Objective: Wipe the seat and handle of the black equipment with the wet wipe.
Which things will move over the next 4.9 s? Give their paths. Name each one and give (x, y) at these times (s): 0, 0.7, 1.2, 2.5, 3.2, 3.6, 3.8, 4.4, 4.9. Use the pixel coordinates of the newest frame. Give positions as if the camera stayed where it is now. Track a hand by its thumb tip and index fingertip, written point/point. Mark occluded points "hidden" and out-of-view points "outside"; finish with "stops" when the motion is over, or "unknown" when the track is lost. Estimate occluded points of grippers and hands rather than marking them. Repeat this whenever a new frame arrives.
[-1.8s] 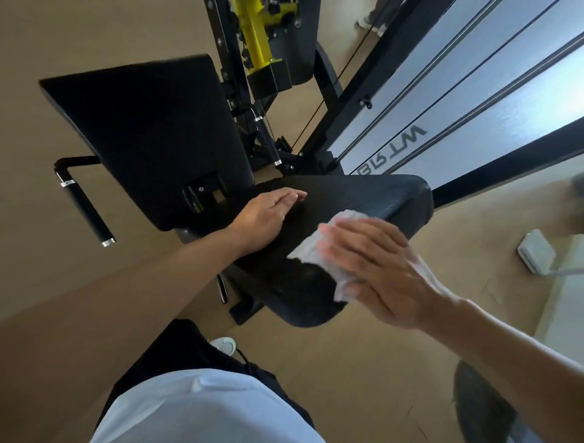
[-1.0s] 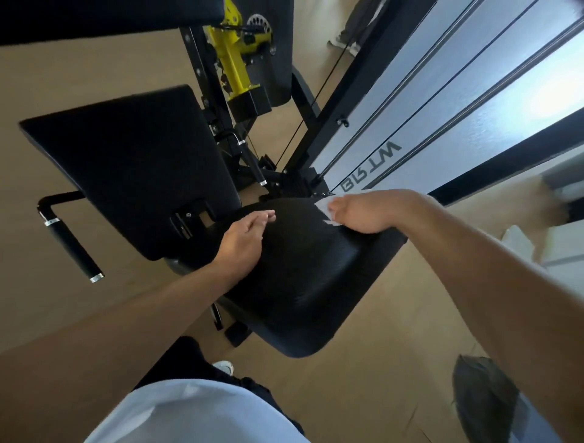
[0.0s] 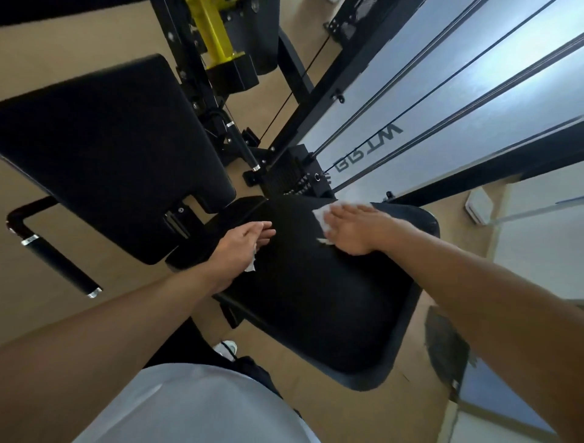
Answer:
white wet wipe: (323, 219) (304, 215) (305, 207) (240, 234) (236, 223) (255, 198) (250, 216) (263, 248) (267, 240)
small crumpled white wipe: (250, 266) (214, 274) (206, 272) (199, 256) (206, 248) (205, 248) (202, 255) (220, 255) hidden
left hand: (258, 223)/(273, 224) (226, 229)/(240, 231) (215, 228)/(230, 228) (210, 192)/(234, 224) (227, 197)/(235, 216) (227, 210)/(230, 212) (214, 216)/(219, 214) (234, 244)/(236, 235) (233, 247)/(236, 237)
right hand: (326, 231)/(326, 211) (296, 233)/(304, 211) (300, 215)/(310, 197) (240, 209)/(243, 218) (231, 209)/(235, 205) (263, 183)/(269, 189) (253, 224)/(246, 212) (254, 246)/(262, 223) (258, 239)/(264, 216)

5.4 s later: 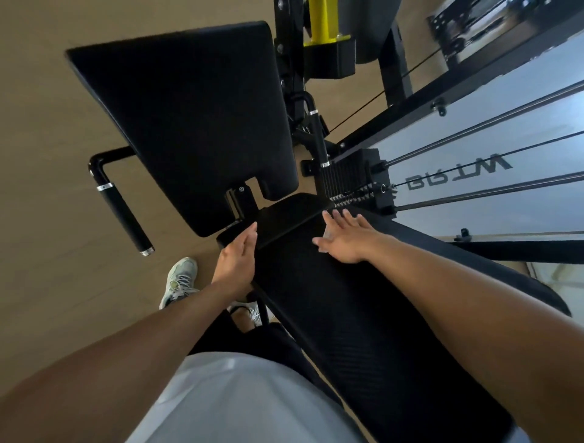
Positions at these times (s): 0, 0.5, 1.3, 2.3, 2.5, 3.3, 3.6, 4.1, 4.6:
white wet wipe: (326, 237) (343, 221) (297, 226) (262, 262) (266, 268) (312, 280) (266, 262) (307, 215) (258, 227)
left hand: (253, 231)/(255, 222) (263, 220)/(264, 211) (247, 224)/(250, 217) (227, 235)/(230, 227) (226, 246)/(230, 232) (216, 336)/(223, 307) (148, 285)/(164, 262) (216, 216)/(226, 211) (243, 177)/(247, 179)
right hand: (315, 240)/(327, 212) (334, 227)/(343, 206) (281, 246)/(281, 234) (256, 282)/(253, 252) (262, 294)/(256, 257) (285, 320)/(287, 284) (252, 273)/(274, 248) (281, 226)/(303, 211) (221, 253)/(243, 230)

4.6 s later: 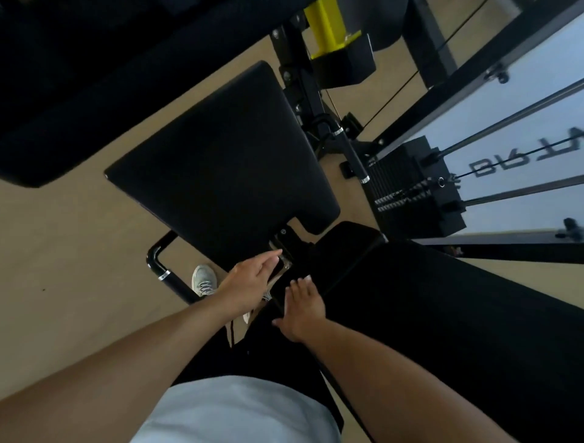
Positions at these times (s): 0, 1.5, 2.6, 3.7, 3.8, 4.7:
white wet wipe: (307, 279) (344, 228) (358, 225) (343, 239) (334, 241) (215, 269)
left hand: (276, 255)/(282, 249) (266, 256)/(271, 250) (278, 254)/(284, 250) (248, 254)/(257, 248) (232, 259)/(242, 252) (171, 261)/(186, 263)
right hand: (276, 319)/(293, 284) (337, 238)/(353, 221) (339, 245)/(345, 231) (335, 252)/(344, 230) (310, 263)/(321, 243) (215, 261)/(222, 261)

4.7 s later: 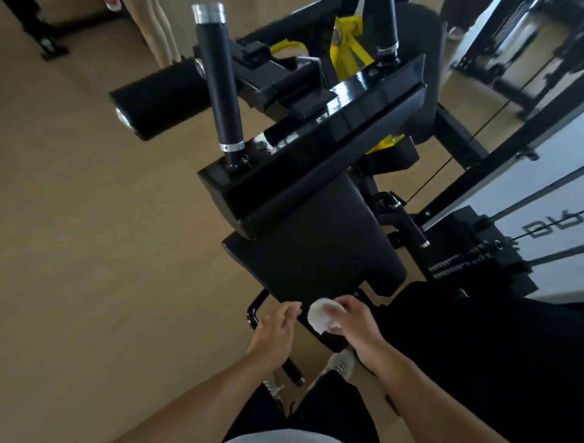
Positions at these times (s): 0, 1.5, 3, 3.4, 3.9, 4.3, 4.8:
white wet wipe: (323, 314) (361, 268) (400, 217) (394, 205) (391, 205) (395, 210) (419, 243)
left hand: (296, 303)/(305, 307) (336, 251)/(337, 269) (382, 212)/(389, 196) stops
right hand: (324, 307)/(328, 307) (375, 252)/(372, 259) (398, 219)/(401, 215) (398, 203)/(399, 198) (392, 205)/(397, 197) (393, 211)/(398, 206) (415, 244)/(419, 240)

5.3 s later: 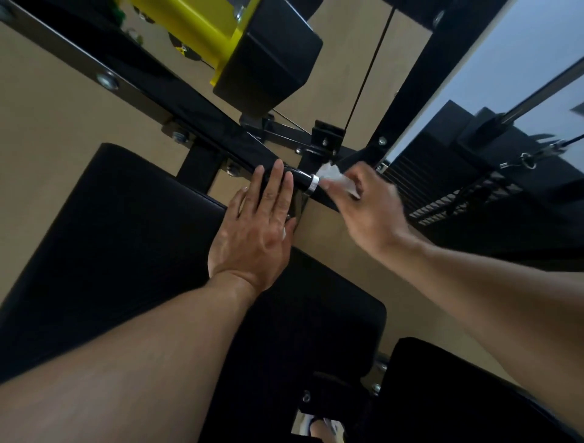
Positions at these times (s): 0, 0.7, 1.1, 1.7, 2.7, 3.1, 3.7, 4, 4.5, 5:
white wet wipe: (336, 179) (330, 194) (363, 210) (351, 202) (370, 213) (385, 214) (259, 367) (336, 310) (252, 356) (337, 303)
left hand: (293, 218)/(280, 173) (292, 219)/(281, 173) (290, 218)/(280, 174) (290, 219)/(278, 172) (289, 219)/(278, 172) (287, 213)/(283, 170) (212, 354)/(212, 305) stops
right hand: (325, 180)/(338, 182) (323, 207)/(335, 169) (346, 221)/(364, 203) (346, 216)/(355, 184) (367, 232)/(374, 190) (397, 227)/(395, 202) (246, 406)/(262, 356) (319, 335)/(338, 301) (253, 370)/(263, 330) (317, 309)/(356, 290)

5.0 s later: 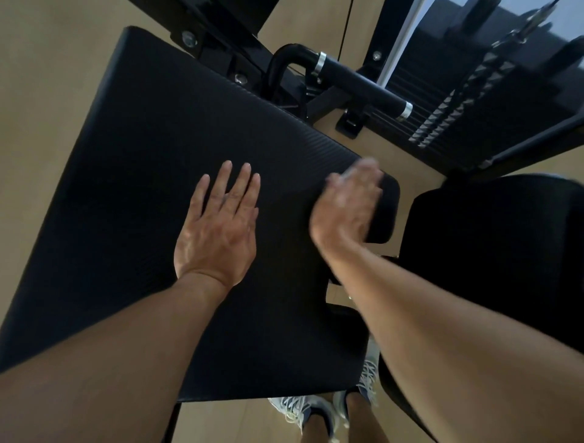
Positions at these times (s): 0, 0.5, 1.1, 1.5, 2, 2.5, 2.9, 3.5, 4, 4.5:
white wet wipe: (354, 172) (348, 156) (283, 146) (275, 262) (276, 348) (316, 236) (317, 233) (281, 178) (236, 130) (154, 129)
small crumpled white wipe: hidden hidden hidden hidden hidden hidden hidden (196, 321) (186, 312) (190, 315)
left hand: (251, 211)/(248, 172) (248, 211)/(244, 169) (246, 216)/(248, 167) (244, 210)/(242, 166) (219, 309)/(217, 271) (218, 310)/(221, 273) (218, 314)/(220, 275) (194, 301)/(166, 264) (178, 294)/(145, 266) (207, 288)/(148, 266)
right hand: (338, 177)/(370, 160) (338, 159)/(364, 140) (289, 149)/(307, 116) (265, 284)/(280, 243) (275, 362)/(283, 327) (306, 255)/(326, 222) (310, 250)/(332, 218) (271, 202)/(282, 156) (232, 148)/(238, 105) (136, 168)/(140, 93)

